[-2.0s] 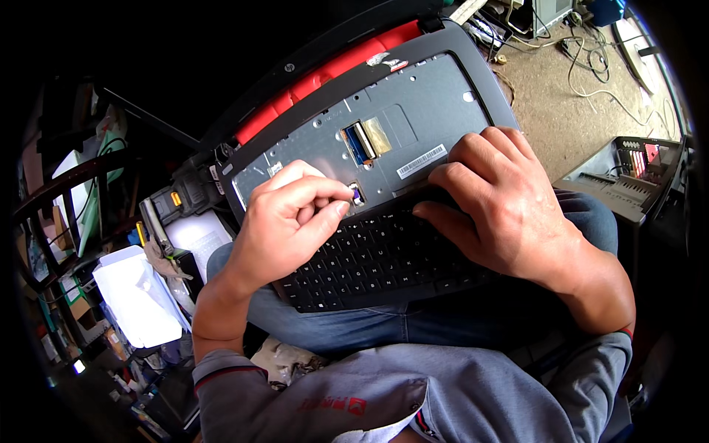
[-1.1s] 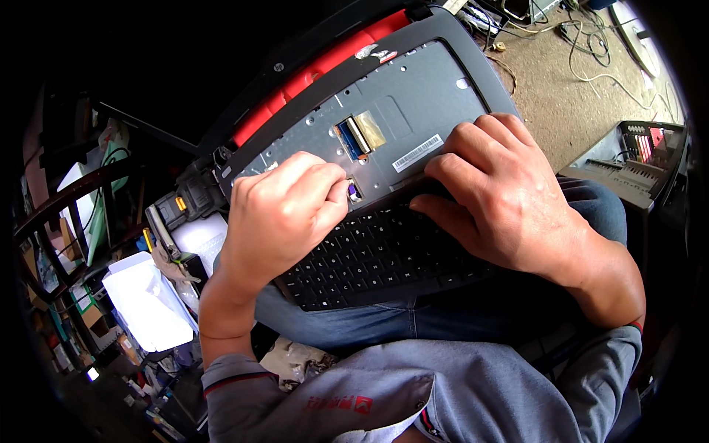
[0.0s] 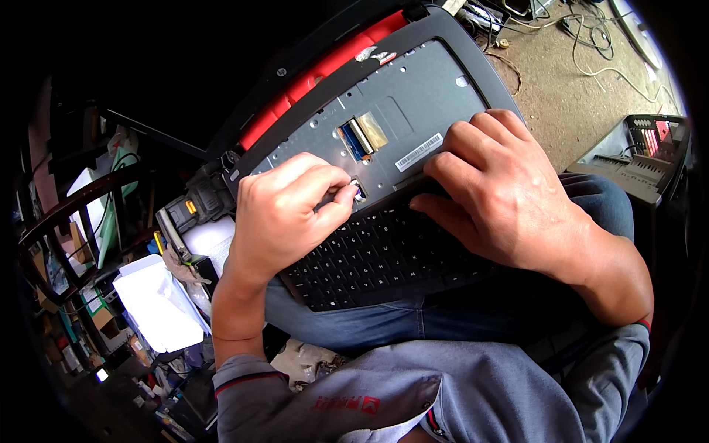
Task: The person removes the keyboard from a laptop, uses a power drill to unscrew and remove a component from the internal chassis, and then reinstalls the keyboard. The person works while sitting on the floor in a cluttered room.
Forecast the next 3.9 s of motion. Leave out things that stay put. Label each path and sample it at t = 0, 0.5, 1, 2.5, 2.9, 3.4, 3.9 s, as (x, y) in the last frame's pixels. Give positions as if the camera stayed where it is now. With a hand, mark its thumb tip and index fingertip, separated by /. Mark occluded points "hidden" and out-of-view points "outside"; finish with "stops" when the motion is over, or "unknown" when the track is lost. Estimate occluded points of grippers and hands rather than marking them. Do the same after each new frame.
left hand: (338, 188)/(337, 183) (366, 189)/(354, 184) (360, 180)/(356, 171) (346, 211)/(341, 197) stops
right hand: (440, 202)/(449, 177) (423, 187)/(433, 166) (428, 185)/(443, 169) (434, 203)/(443, 180) stops

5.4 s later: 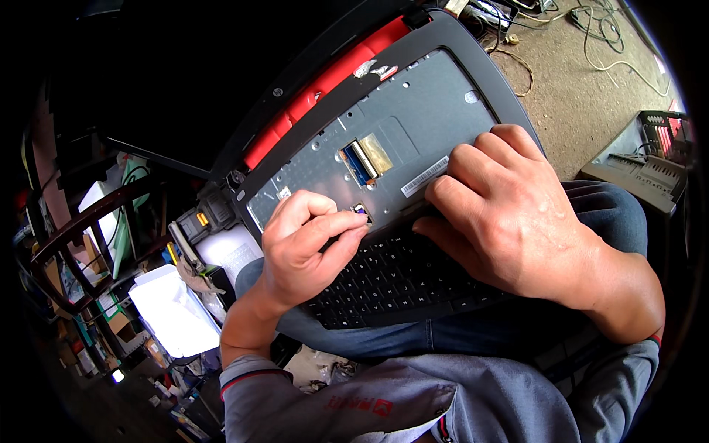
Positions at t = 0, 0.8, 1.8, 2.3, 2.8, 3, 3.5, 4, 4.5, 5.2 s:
left hand: (358, 229)/(358, 218) (366, 231)/(350, 222) (366, 230)/(352, 219) (402, 326)/(388, 258) (400, 322)/(392, 251) (403, 320)/(393, 250) (405, 318)/(394, 249) (413, 317)/(403, 248) (444, 309)/(424, 238) (205, 319)/(202, 317)
right hand: (447, 228)/(456, 203) (448, 215)/(458, 195) (451, 212)/(456, 192) (453, 211)/(455, 185) (370, 210)/(434, 261) (356, 209)/(417, 257) (353, 257)/(407, 271) (407, 211)/(393, 200) (425, 196)/(408, 183) (441, 188)/(429, 178)

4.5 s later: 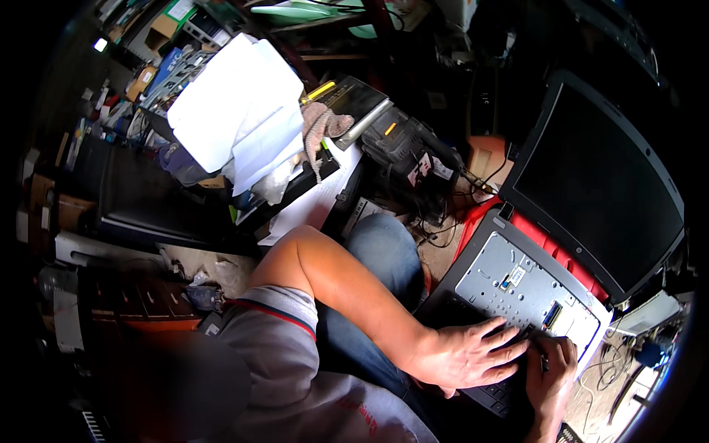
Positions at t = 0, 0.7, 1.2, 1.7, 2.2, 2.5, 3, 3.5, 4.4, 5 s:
left hand: (455, 400)/(518, 366) (242, 147)/(240, 141) (258, 161)/(267, 151) (277, 158)/(267, 158) (269, 153)/(263, 159) (265, 152)/(267, 159) (274, 161)/(279, 161) (536, 324)/(538, 323) (500, 324)/(518, 317) (505, 324)/(517, 316)
right hand: (535, 350)/(539, 339) (540, 355)/(545, 347) (531, 345)/(539, 342) (534, 347)/(539, 343) (539, 350)/(544, 346) (527, 352)/(539, 347) (542, 358)/(560, 350) (547, 354)/(559, 346) (539, 361)/(542, 356) (538, 353)/(544, 355)

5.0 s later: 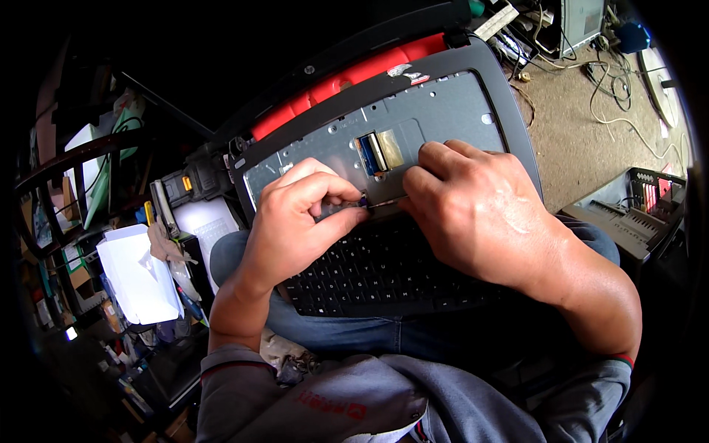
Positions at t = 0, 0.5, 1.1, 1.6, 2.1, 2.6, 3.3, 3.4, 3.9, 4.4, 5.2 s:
black laptop keyboard: (397, 266) (397, 266) (397, 266) (397, 266) (397, 266) (397, 266) (397, 266) (397, 266) (396, 258) (370, 192) (323, 100)
thin metal tweezers: (388, 202) (388, 202) (386, 202) (409, 196) (435, 174) (436, 171) (429, 171) (428, 169) (476, 95) (544, 9) (463, 48)
left hand: (356, 213)/(353, 196) (356, 213)/(355, 196) (356, 217)/(358, 203) (257, 183)/(256, 163) (281, 199)/(279, 190) (289, 202)/(291, 195) (295, 216)/(295, 199) (294, 216)/(293, 196) (378, 317)/(393, 239) (302, 284)/(301, 162) (302, 217)/(294, 104)
right hand: (425, 202)/(435, 195) (426, 203)/(429, 194) (426, 204)/(429, 195) (452, 194)/(447, 179) (463, 171)/(474, 160) (466, 171)/(474, 159) (463, 169)/(472, 157) (462, 166)/(473, 155) (498, 110)/(508, 107) (556, 36)/(539, 42) (486, 65)/(458, 70)

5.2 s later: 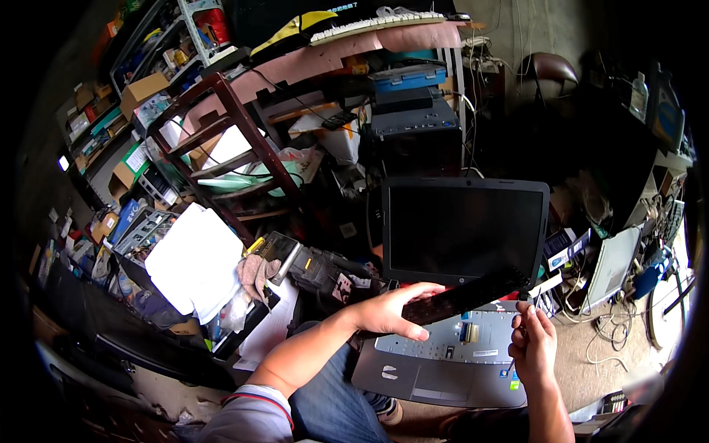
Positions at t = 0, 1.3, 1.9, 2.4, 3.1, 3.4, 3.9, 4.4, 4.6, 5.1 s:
black laptop keyboard: (463, 297) (469, 312) (472, 320) (474, 327) (198, 264) (215, 270) (230, 269) (225, 274) (226, 277) (227, 281)
thin metal tweezers: (524, 299) hidden hidden hidden (494, 309) (497, 309) (503, 312) (513, 306) (512, 306) (529, 300)
left hand: (423, 341)/(442, 289) (424, 357)/(452, 303) unknown
right hand: (529, 308)/(517, 308) (508, 326)/(503, 327) (488, 318)/(474, 323) (488, 320)/(474, 324) (496, 322)/(486, 317) (497, 321)/(489, 317) (515, 320)/(507, 313) (511, 321)/(503, 315) (512, 322)/(504, 316) (536, 308)/(528, 300)

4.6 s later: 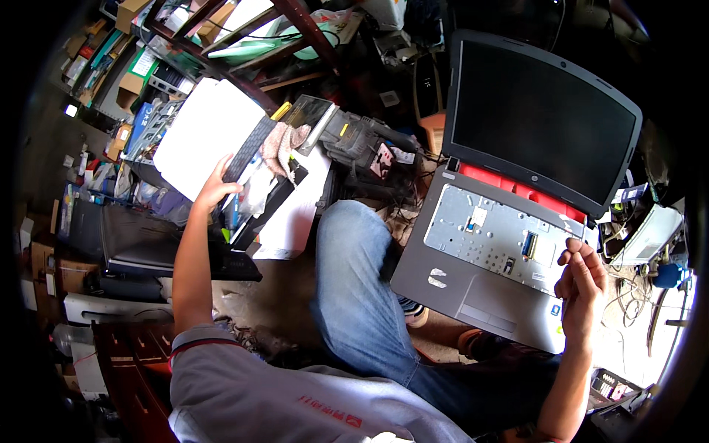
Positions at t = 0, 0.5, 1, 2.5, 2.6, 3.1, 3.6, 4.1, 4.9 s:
black laptop keyboard: (248, 152) (253, 156) (251, 156) (248, 152) (250, 155) (246, 159) (240, 165) stops
thin metal tweezers: (583, 235) (602, 236) (618, 241) (544, 250) (536, 249) (525, 263) (516, 262) stops
left hand: (239, 190)/(233, 155) (238, 189)/(233, 157) (237, 187)/(233, 156) (244, 188)/(234, 159) (247, 190)/(236, 159) (406, 19)/(405, 12) outside outside outside
right hand: (579, 254)/(571, 242) (606, 250)/(600, 235) (622, 257)/(620, 236) (544, 276)/(540, 265) (540, 276)/(536, 265) (532, 292)/(529, 282) (523, 296)/(522, 286) stops

